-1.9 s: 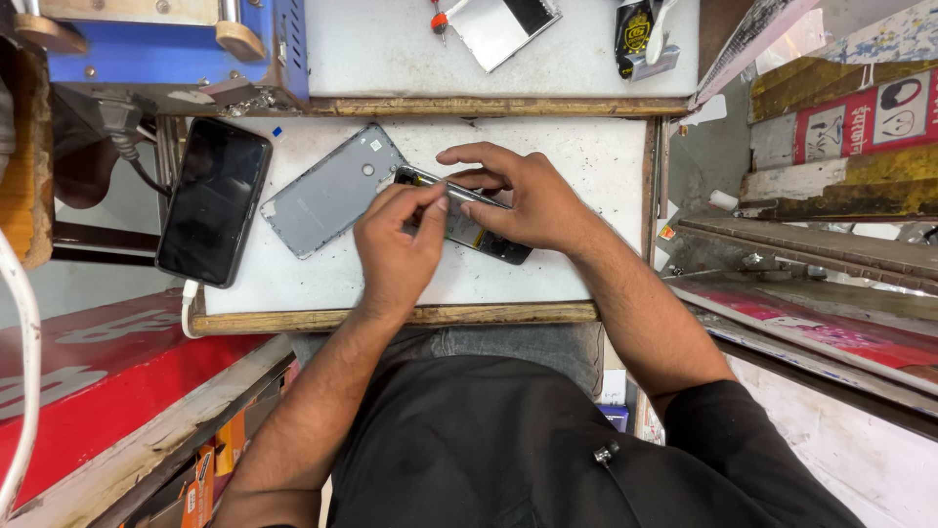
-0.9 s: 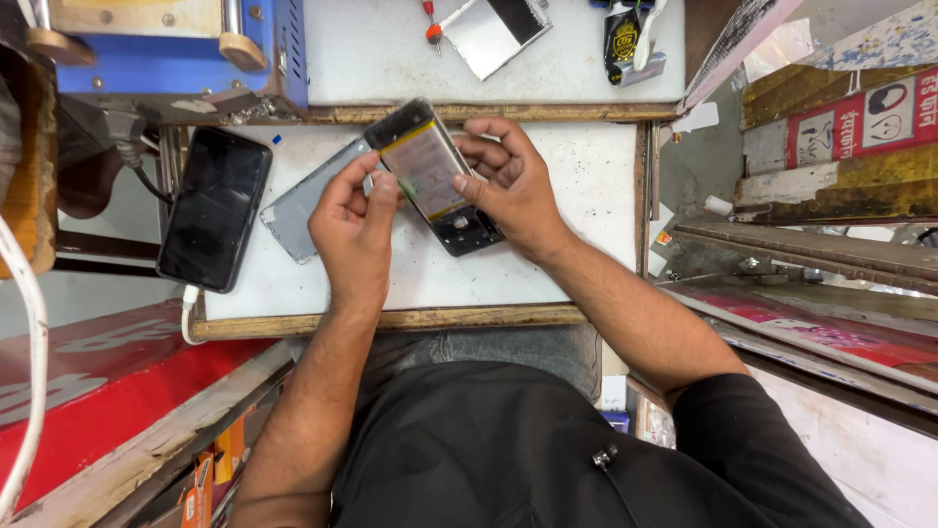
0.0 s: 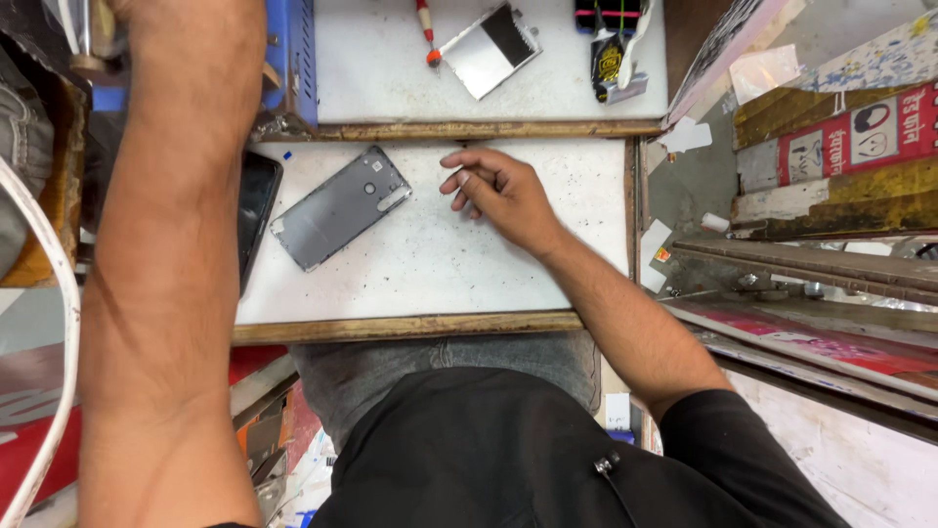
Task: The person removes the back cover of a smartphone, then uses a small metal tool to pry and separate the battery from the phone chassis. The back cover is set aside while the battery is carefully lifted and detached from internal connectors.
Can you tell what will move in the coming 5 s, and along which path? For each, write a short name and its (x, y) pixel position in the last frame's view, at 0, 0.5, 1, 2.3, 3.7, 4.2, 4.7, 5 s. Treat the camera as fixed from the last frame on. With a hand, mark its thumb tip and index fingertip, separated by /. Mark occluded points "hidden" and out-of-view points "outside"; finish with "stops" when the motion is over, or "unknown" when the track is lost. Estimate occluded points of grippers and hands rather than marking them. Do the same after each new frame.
opened smartphone with exposed battery: (309, 119) (142, 21) stops
gray phone back cover: (342, 208) (342, 208) (411, 228) (441, 204) (469, 194) (469, 195) (464, 200) (472, 193)
right hand: (449, 169)/(430, 151) (454, 186)/(437, 175) (459, 185)/(446, 172) (482, 169)/(470, 142) (464, 191)/(458, 198) (459, 194)/(455, 204) (458, 197)/(453, 205) (465, 187)/(461, 200)

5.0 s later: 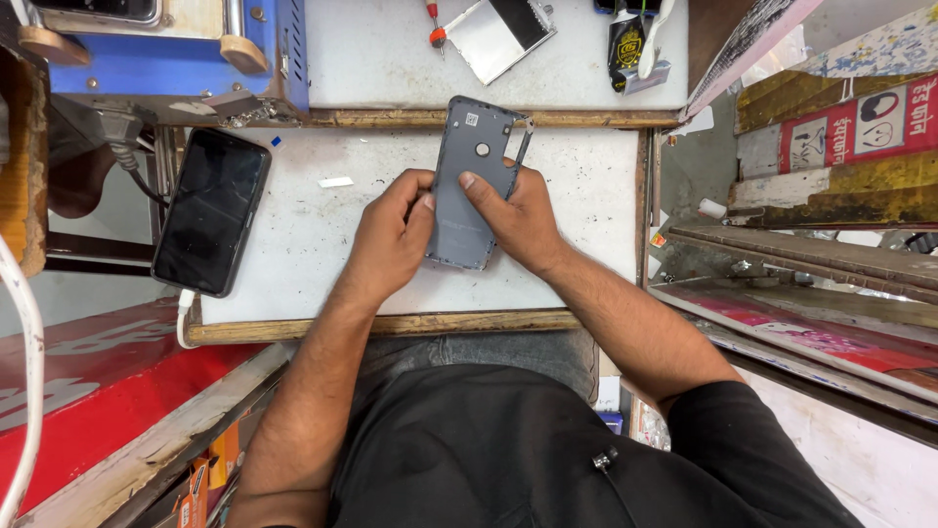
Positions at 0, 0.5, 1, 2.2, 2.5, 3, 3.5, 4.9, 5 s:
gray phone back cover: (475, 185) (474, 187) (469, 192) (446, 231) (451, 218) (448, 219) (444, 234) (474, 198) (478, 192)
left hand: (431, 191)/(439, 188) (435, 179)/(432, 189) (437, 169)/(430, 192) (410, 170)/(410, 187) (411, 179)/(414, 171) (409, 164)/(414, 176) (395, 154)/(406, 181) (431, 186)/(422, 206) (433, 191)/(426, 203)
right hand: (466, 177)/(461, 189) (465, 184)/(460, 194) (459, 192)/(456, 198) (443, 227)/(444, 230) (447, 216)/(439, 219) (443, 222)/(445, 226) (436, 236)/(437, 239) (454, 199)/(447, 198) (459, 196)/(452, 198)

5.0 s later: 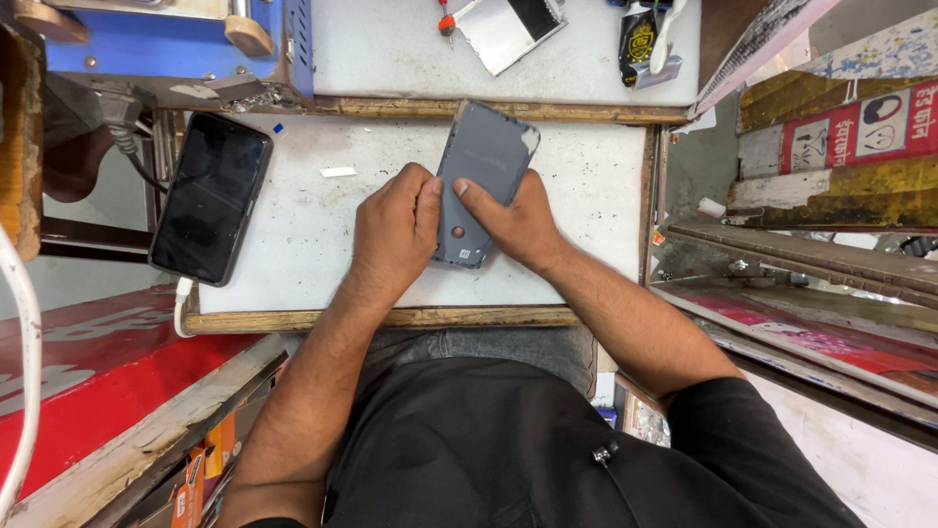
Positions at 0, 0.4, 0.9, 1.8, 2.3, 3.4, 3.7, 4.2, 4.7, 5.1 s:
gray phone back cover: (481, 185) (459, 207) (457, 214) (454, 215) (449, 234) (480, 241) (481, 248) (479, 244) (478, 234) (483, 240)
left hand: (435, 182)/(428, 195) (426, 176)/(422, 181) (423, 167)/(419, 187) (418, 156)/(419, 175) (409, 152)/(410, 164) (422, 208)/(417, 207) (437, 188)/(422, 204) (420, 213)/(416, 215) (409, 207)/(405, 196) (413, 217)/(409, 217)
right hand: (462, 188)/(454, 190) (447, 207)/(440, 196) (443, 220)/(435, 211) (442, 224)/(439, 218) (441, 241)/(436, 235) (450, 215)/(450, 217) (453, 219)/(452, 221) (453, 217)/(451, 220) (456, 203)/(464, 213) (457, 211)/(461, 218)

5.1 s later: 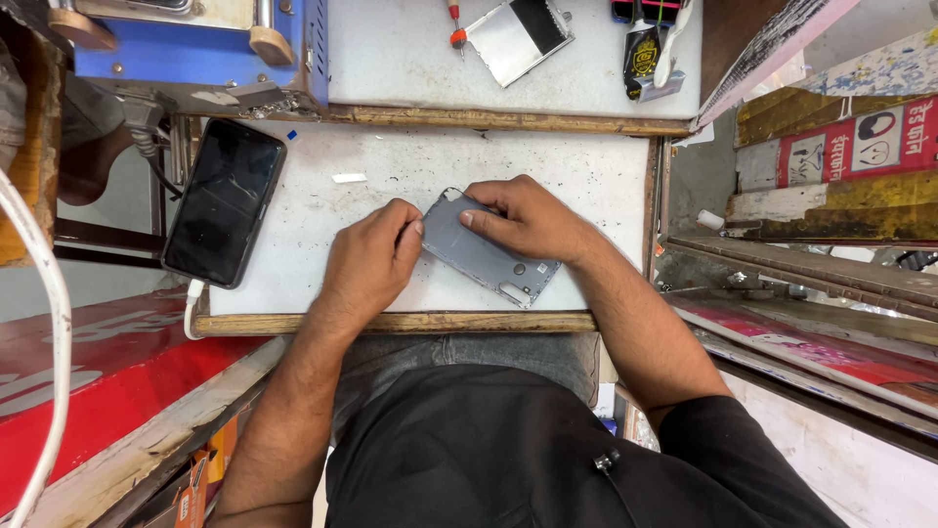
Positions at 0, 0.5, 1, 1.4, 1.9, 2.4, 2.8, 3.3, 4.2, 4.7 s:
gray phone back cover: (488, 248) (493, 250) (510, 186) (503, 192) (494, 196) (481, 201) (482, 200) (505, 145) (503, 149) (493, 163)
left hand: (419, 224)/(415, 224) (428, 230)/(423, 227) (411, 149)/(416, 134) (347, 129)/(340, 133) (334, 172)/(323, 159) (445, 188)/(438, 187) (447, 187)/(446, 195) (450, 220)/(462, 190) (450, 190)/(450, 200) (445, 181)/(443, 203)
right hand: (462, 219)/(466, 225) (468, 222)/(467, 224) (510, 145)/(505, 148) (505, 151)/(496, 152) (495, 156)/(484, 157) (485, 161)/(473, 154) (492, 157)/(490, 162) (499, 148)/(491, 146) (494, 160)/(491, 161) (483, 173)/(483, 170)

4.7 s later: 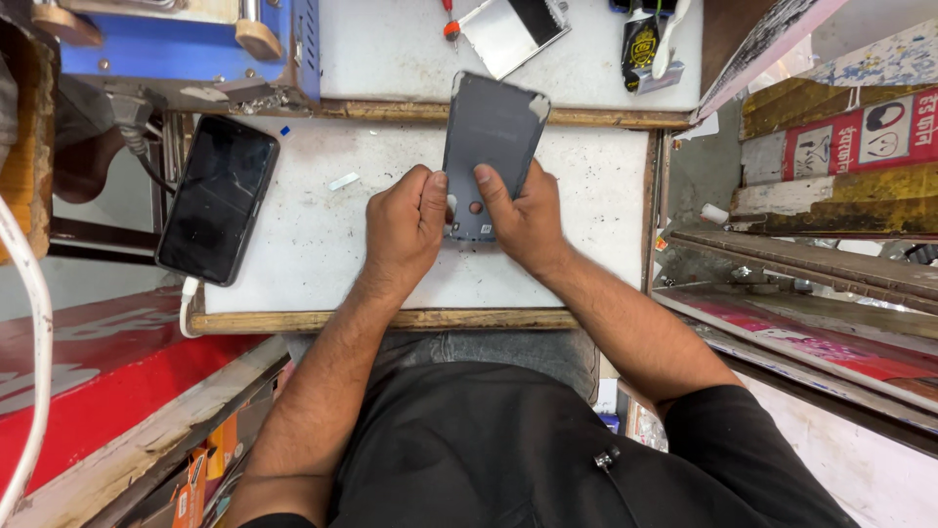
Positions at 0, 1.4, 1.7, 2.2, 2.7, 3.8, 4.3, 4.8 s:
gray phone back cover: (491, 158) (504, 165) (507, 186) (516, 180) (526, 176) (514, 194) (514, 186) (535, 180)
left hand: (443, 177)/(440, 200) (414, 180)/(423, 176) (414, 171)/(423, 198) (422, 178)/(431, 182) (430, 175)/(440, 176) (410, 146)/(421, 173) (405, 135)/(414, 162) (446, 184)/(453, 182)
right hand: (480, 168)/(480, 166) (464, 187)/(452, 199) (453, 196)/(437, 218) (465, 185)/(442, 204) (470, 180)/(449, 194) (451, 198)/(432, 216) (457, 194)/(436, 208) (484, 178)/(469, 209)

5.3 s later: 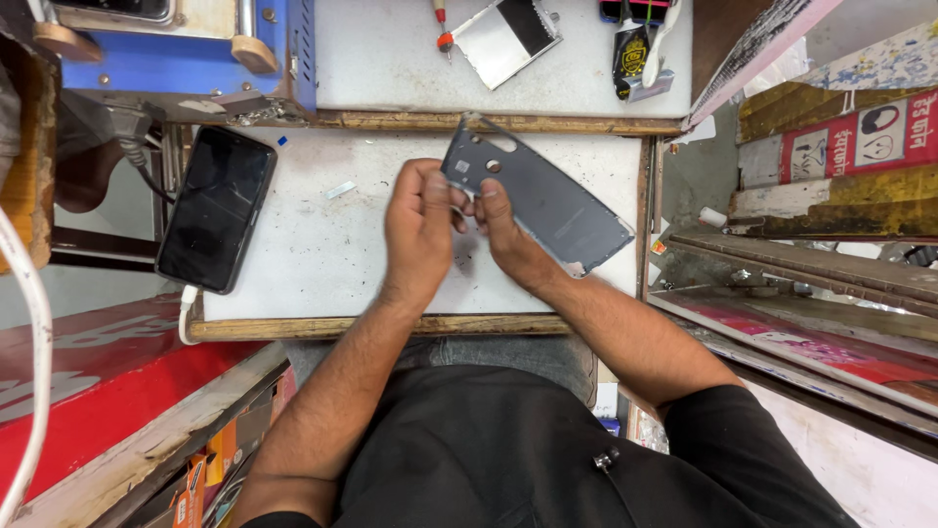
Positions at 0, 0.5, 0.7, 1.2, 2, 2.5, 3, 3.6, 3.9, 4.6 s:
opened smartphone with exposed battery: (116, 7) (116, 7) (116, 7) (116, 7) (116, 7) hidden hidden (472, 184) stops
gray phone back cover: (535, 195) (522, 195) (534, 181) (477, 191) (295, 216) stops
small metal pry tool: (457, 188) (448, 190) hidden hidden hidden hidden hidden hidden hidden (424, 191)
left hand: (443, 176)/(454, 182) (421, 162)/(440, 181) (422, 172)/(428, 173) (401, 193)/(395, 179) (210, 189)/(176, 163) outside unknown
right hand: (484, 180)/(468, 208) (472, 186)/(464, 216) (483, 176)/(475, 212) (447, 223)/(446, 229) (485, 154)/(475, 175) (497, 133)/(484, 159) (488, 139)/(473, 160) (502, 144)/(483, 112) (486, 145)/(471, 126) (482, 146)/(471, 126)

